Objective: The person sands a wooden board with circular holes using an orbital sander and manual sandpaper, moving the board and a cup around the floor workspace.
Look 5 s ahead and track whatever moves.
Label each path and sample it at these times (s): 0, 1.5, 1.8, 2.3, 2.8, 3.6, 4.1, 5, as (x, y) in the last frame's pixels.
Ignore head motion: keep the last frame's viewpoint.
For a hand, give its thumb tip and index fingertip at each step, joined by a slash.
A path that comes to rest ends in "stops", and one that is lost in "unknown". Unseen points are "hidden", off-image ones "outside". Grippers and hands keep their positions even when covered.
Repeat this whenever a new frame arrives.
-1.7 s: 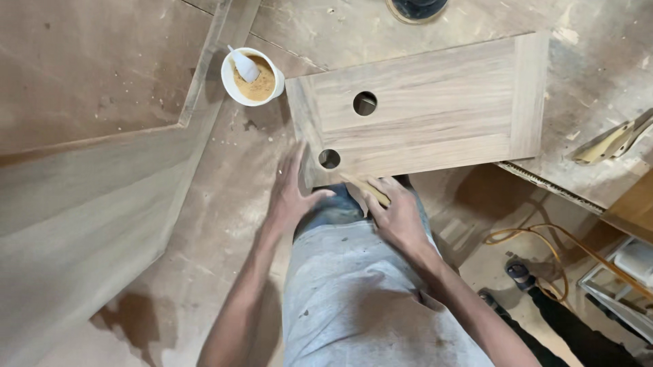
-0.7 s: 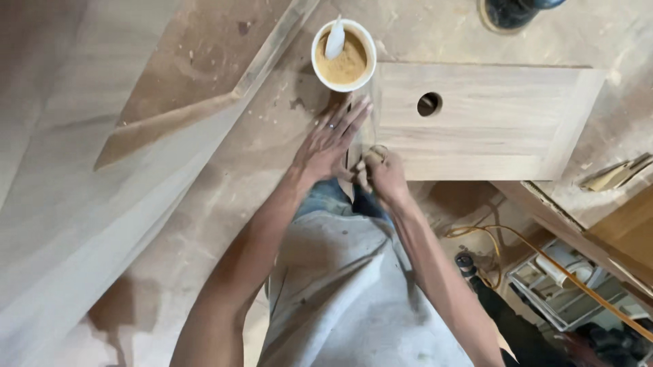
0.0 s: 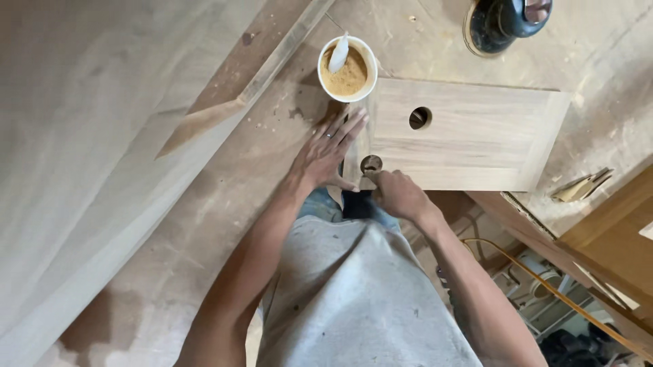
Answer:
rolled piece of sandpaper: (370, 173) (368, 168) (352, 173) (369, 168) (375, 170) (376, 181) (383, 184) (396, 189)
left hand: (355, 191)/(366, 121) (359, 195)/(367, 122) (351, 188)/(368, 120) (363, 197)/(369, 123) (359, 192)/(368, 120) (363, 195)/(369, 122) (362, 201)/(369, 126) (371, 176)/(373, 155)
right hand: (369, 191)/(372, 187) (368, 189)/(375, 187) (357, 164)/(350, 168) (359, 192)/(356, 177) (379, 187)/(379, 179) (373, 191)/(370, 196) (363, 184)/(356, 188) (414, 197)/(399, 183)

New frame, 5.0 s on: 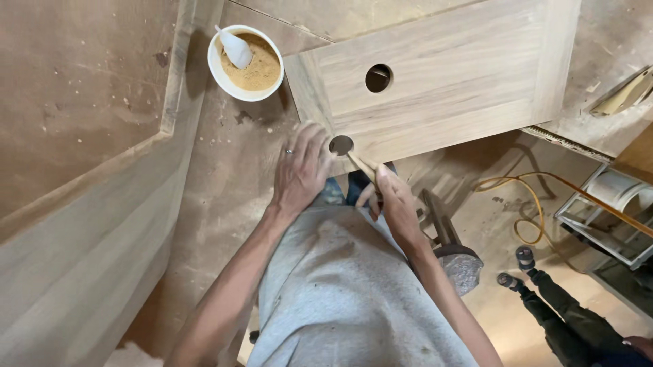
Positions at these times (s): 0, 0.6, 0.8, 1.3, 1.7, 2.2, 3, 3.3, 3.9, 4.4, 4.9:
wooden board with two round holes: (434, 82) (435, 85) (427, 91) (402, 109) (389, 125) (375, 148) (382, 148) (381, 153) (391, 134) (383, 139) (375, 163)
rolled piece of sandpaper: (363, 166) (371, 176) (456, 122) (507, 13) (338, 171) (340, 159) hidden hidden hidden (325, 168) (325, 168)
left hand: (335, 157)/(328, 136) (351, 203)/(341, 201) (350, 180)/(353, 178) (329, 182)/(338, 164) (310, 172)/(313, 169) (298, 179)/(300, 170) (304, 172)/(311, 167) (305, 177)/(311, 171) (316, 183)/(315, 174) (308, 171)/(312, 172) (305, 180)/(312, 181)
right hand: (383, 171)/(368, 157) (370, 177)/(365, 176) (445, 118)/(447, 115) (509, 21)/(508, 14) (348, 176)/(340, 167) (355, 164)/(363, 155) (344, 163)/(353, 160) (343, 178)/(351, 181) (338, 209)/(327, 197) (344, 160)/(341, 161) (336, 160)/(331, 164)

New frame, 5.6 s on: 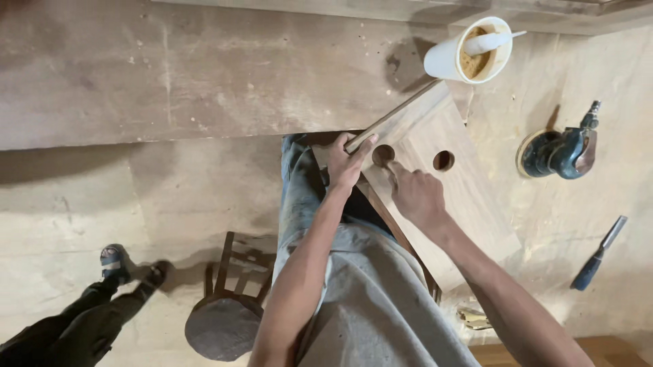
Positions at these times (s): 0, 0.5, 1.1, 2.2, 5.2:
wooden board with two round holes: (437, 186) (450, 199) (454, 207) (453, 207) (543, 361)
rolled piece of sandpaper: (392, 168) (442, 182) hidden (378, 166) outside
left hand: (378, 140)/(365, 147) (385, 147)/(366, 143) (365, 147)/(362, 137) (369, 151)/(366, 143) (298, 292)/(308, 212)
right hand: (394, 177)/(396, 181) (441, 178)/(429, 191) (398, 160)/(383, 156) (365, 177)/(367, 172) (497, 308)/(506, 353)

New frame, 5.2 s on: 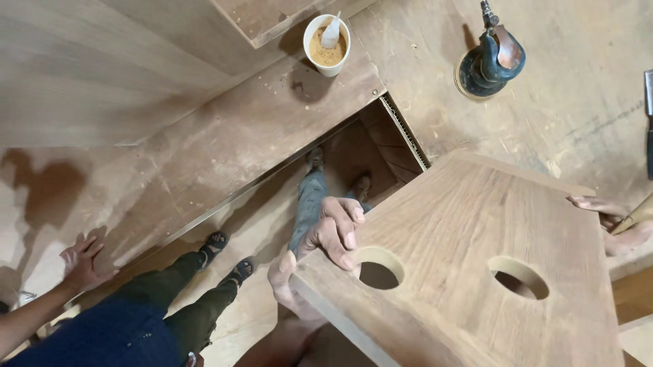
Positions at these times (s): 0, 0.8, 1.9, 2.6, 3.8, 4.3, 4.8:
wooden board with two round holes: (474, 255) (438, 257) (367, 210) (375, 199) (407, 185) (472, 161) (468, 158)
rolled piece of sandpaper: (635, 216) (566, 207) (331, 191) (344, 202) (530, 168) (597, 164) (507, 236)
left hand: (244, 289)/(243, 229) (138, 269)/(119, 233) (292, 187)/(286, 147) (289, 166)/(286, 137) (308, 136)/(306, 159) (410, 93)/(399, 114) (395, 100)/(396, 110)
right hand: (368, 226)/(354, 256) (376, 228)/(366, 261) (338, 204)/(328, 207) (341, 202)/(330, 211) (546, 161)/(534, 178) (628, 162)/(624, 175) (535, 246)/(531, 239)

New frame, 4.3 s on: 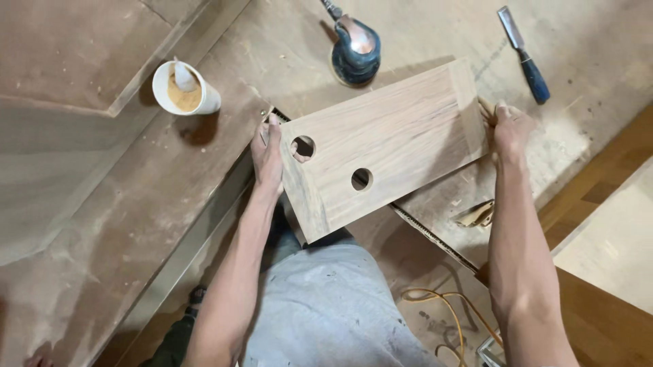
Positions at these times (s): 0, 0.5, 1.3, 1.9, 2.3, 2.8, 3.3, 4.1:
rolled piece of sandpaper: (490, 110) (438, 203) (506, 183) stops
teal air blow gun: hidden hidden outside outside outside outside outside (440, 361)
orange air hose: (449, 303) (449, 303) (449, 303) (485, 342) (492, 363) (496, 362) (491, 358) (491, 342)
left hand: (270, 117)/(275, 137) (278, 120)/(289, 126) (294, 181)/(286, 167) (385, 228)/(384, 214) outside outside outside outside
right hand: (503, 105)/(503, 118) (454, 208)/(449, 203) (502, 219)/(511, 213) outside outside outside outside outside

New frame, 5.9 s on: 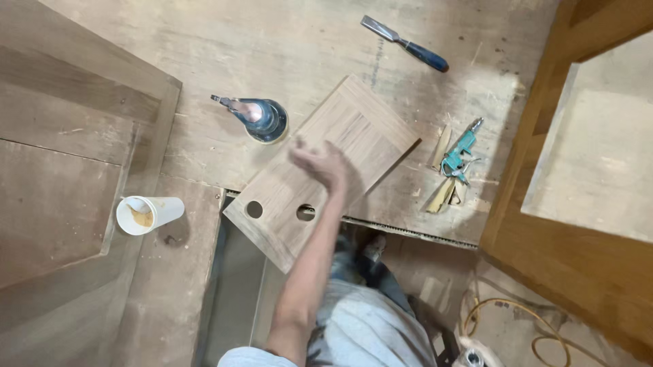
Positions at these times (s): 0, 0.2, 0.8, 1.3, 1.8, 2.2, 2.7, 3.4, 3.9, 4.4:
blue pneumatic orbital sander: (261, 118) (259, 116) (307, 211) (358, 333) outside (381, 366) (345, 206) (297, 189) (328, 226) (298, 254)
orange air hose: (510, 304) (504, 300) (530, 331) (553, 360) outside (464, 359) (420, 344) (374, 302) (386, 309) hidden
left hand: (327, 143)/(302, 136) (277, 107)/(238, 117) (286, 202)/(307, 179) (362, 338)/(354, 288) outside outside/(382, 310) (265, 243)/(253, 245) (274, 237)/(270, 231) stops
right hand: (466, 345)/(463, 347) (467, 314)/(466, 318) (427, 275)/(424, 262) (445, 350)/(436, 318) outside outside/(378, 293) (338, 220)/(345, 193) (288, 207)/(284, 178) (327, 245)/(316, 218) (304, 276)/(286, 248)

